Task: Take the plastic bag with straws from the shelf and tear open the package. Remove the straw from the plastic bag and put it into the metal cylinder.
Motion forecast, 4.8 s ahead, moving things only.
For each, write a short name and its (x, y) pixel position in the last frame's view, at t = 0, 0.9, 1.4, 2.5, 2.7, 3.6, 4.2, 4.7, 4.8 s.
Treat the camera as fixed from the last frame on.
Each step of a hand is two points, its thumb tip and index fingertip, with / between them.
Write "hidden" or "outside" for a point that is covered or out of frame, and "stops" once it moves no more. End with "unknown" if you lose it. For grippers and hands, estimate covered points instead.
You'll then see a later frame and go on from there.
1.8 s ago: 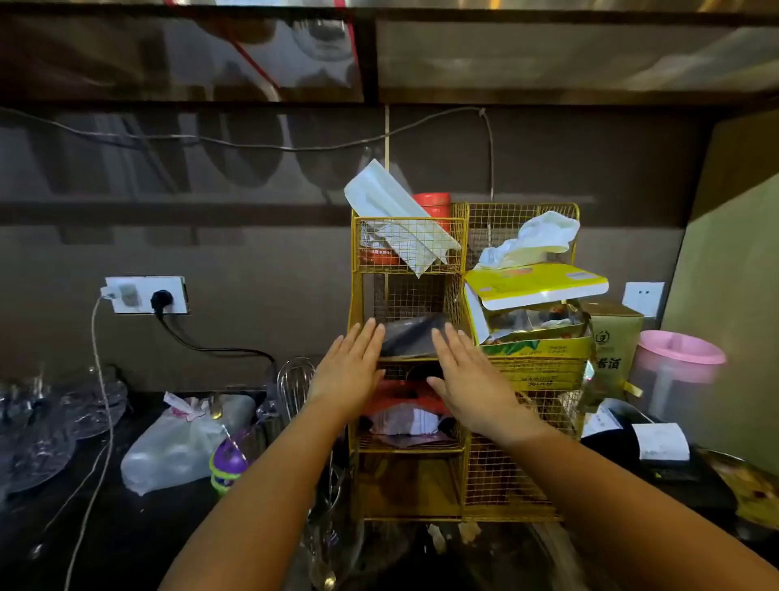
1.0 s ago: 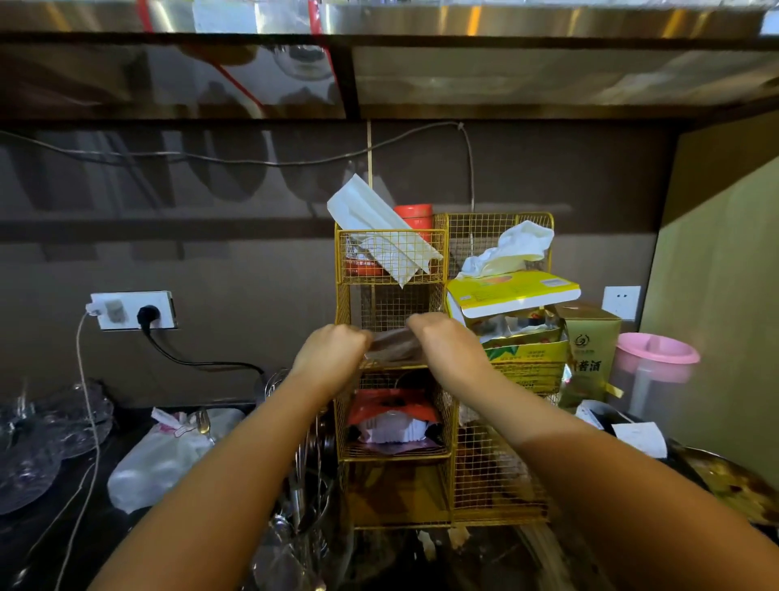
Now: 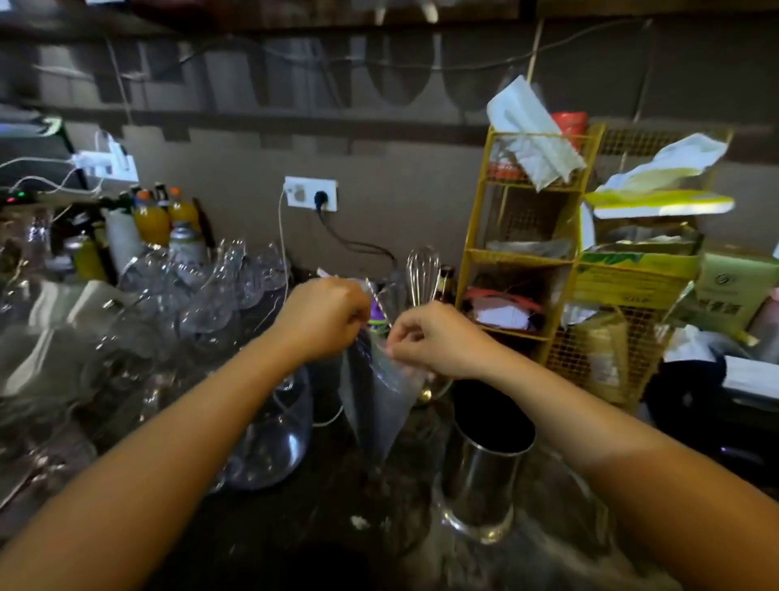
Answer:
clear plastic zip bag: (377, 390) (378, 497) (378, 511) (400, 480) (390, 456) (370, 416) (407, 383) (482, 325) (495, 316)
bunch of black straws: (365, 396) (367, 520) (369, 538) (395, 474) (388, 436) (378, 410) (420, 374) (481, 318) (490, 307)
left hand: (354, 312)/(365, 318) (377, 422)/(370, 449) (396, 442)/(397, 484) (373, 441)/(370, 465) (346, 425)/(340, 436) (384, 359)/(403, 364) (376, 302)/(374, 289) (472, 315)/(481, 306) (485, 310)/(491, 298)
right hand: (384, 348)/(388, 355) (374, 444)/(389, 469) (363, 474)/(369, 487) (389, 439)/(402, 463) (417, 435)/(436, 454) (439, 374)/(385, 405) (422, 379)/(395, 364) (486, 329)/(468, 311) (496, 326)/(483, 303)

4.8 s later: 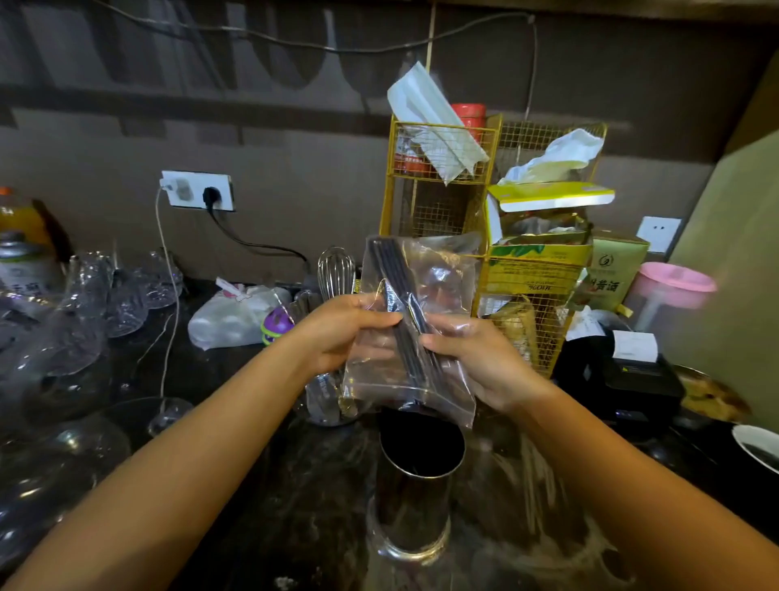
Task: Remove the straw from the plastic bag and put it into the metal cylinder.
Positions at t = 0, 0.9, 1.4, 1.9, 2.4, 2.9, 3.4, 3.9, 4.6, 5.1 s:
clear plastic zip bag: (414, 329) (434, 322) (452, 299) (473, 287) (469, 299) (396, 253) (214, 520) outside (303, 589) (303, 589)
bunch of black straws: (408, 319) (407, 334) (419, 328) (430, 341) hidden hidden hidden hidden hidden hidden
left hand: (403, 322)/(409, 307) (415, 336)/(426, 300) (411, 302)/(427, 285) (437, 290)/(444, 284) (422, 297)/(431, 283) (345, 246)/(353, 255) (233, 428)/(226, 439) (258, 577)/(249, 527) (283, 532)/(278, 499) (407, 387)/(409, 355)
right hand: (417, 339)/(400, 316) (436, 346)/(430, 321) (459, 313)/(449, 304) (475, 292)/(461, 284) (471, 298)/(460, 290) (423, 260)/(417, 259) (313, 429)/(310, 394) outside/(321, 528) (306, 575)/(308, 509) (428, 397)/(428, 351)

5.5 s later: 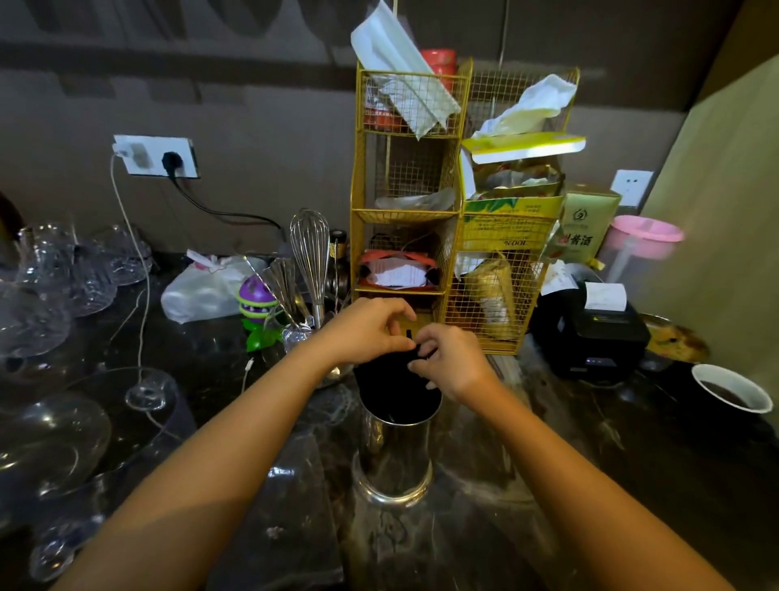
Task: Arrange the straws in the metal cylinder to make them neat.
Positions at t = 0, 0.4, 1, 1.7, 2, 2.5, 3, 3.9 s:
few black straws: hidden (411, 358) (427, 325) (487, 229) (435, 242) (430, 266) (442, 334) hidden
left hand: (417, 344)/(419, 320) (410, 344)/(417, 339) (430, 300)/(432, 275) (442, 252)/(450, 252) (426, 224)/(430, 212) (440, 238)/(444, 236) (447, 351)/(430, 344) (428, 365)/(426, 346)
right hand: (407, 362)/(408, 339) (405, 360)/(407, 355) (422, 313)/(432, 316) (572, 214)/(576, 214) (507, 294)/(510, 295) (464, 294)/(471, 285) (437, 292)/(432, 263) (424, 360)/(422, 338)

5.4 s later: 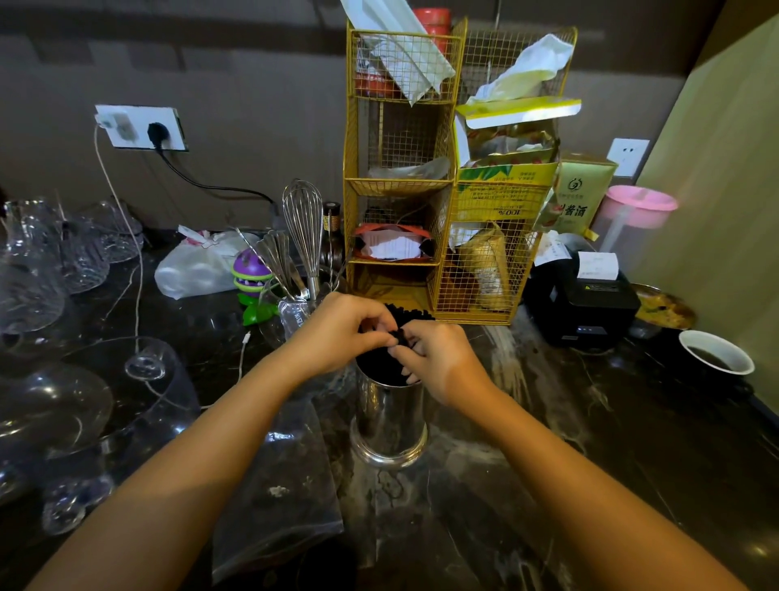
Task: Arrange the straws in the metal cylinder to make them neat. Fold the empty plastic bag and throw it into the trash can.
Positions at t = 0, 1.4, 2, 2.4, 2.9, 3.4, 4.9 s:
few black straws: hidden (384, 213) (417, 237) (411, 300) (402, 329) hidden hidden
left hand: (394, 339)/(398, 331) (385, 207)/(392, 196) (425, 249)/(419, 259) (421, 316)/(422, 303) (416, 339)/(405, 335) (403, 342)/(412, 317) (192, 559)/(229, 490)
right hand: (388, 343)/(390, 349) (436, 277)/(439, 271) (409, 204)/(439, 113) (409, 265)/(399, 233) (410, 342)/(404, 325) (392, 346)/(394, 303) (343, 513)/(323, 449)

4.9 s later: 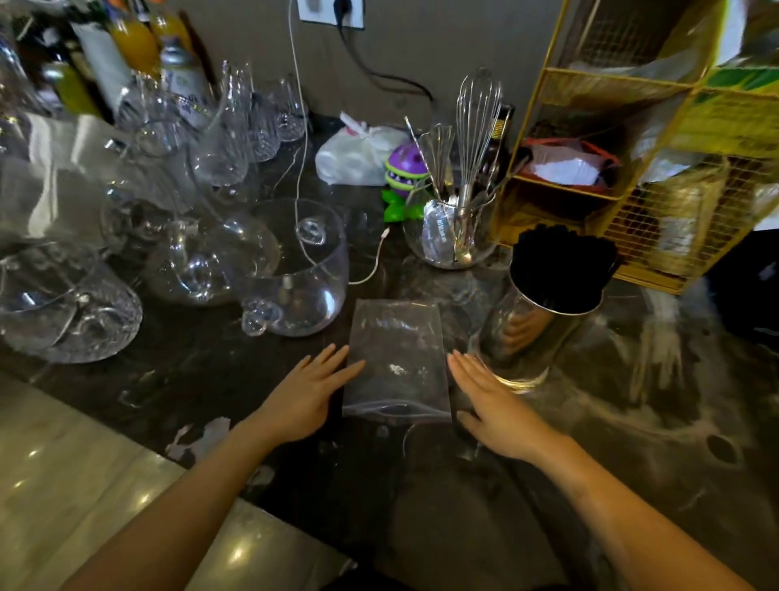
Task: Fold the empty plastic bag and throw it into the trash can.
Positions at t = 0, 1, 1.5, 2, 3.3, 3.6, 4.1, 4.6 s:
clear plastic zip bag: (397, 359) (395, 360) (396, 366) (398, 367) (398, 367) (398, 369) (414, 368) (554, 464)
left hand: (327, 392)/(362, 353) (358, 344)/(363, 360) (357, 361)/(359, 352) (369, 375)/(386, 350) (386, 351)/(387, 340) (380, 362)/(393, 344) (399, 366)/(413, 363) (527, 459)/(544, 449)
right hand: (452, 408)/(447, 348) (435, 344)/(435, 359) (428, 349)/(431, 360) (424, 364)/(413, 353) (427, 355)/(432, 337) (422, 361)/(430, 353) (440, 363)/(447, 363) (600, 464)/(610, 466)

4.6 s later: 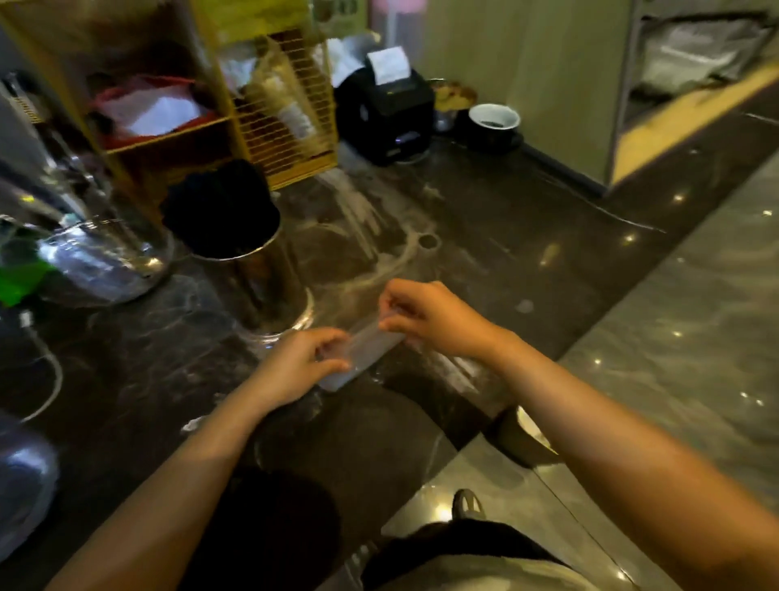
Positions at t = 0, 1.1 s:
clear plastic zip bag: (362, 351) (634, 387)
left hand: (348, 367)/(350, 348) (600, 399)/(596, 369)
right hand: (378, 323)/(383, 317) (653, 386)/(644, 384)

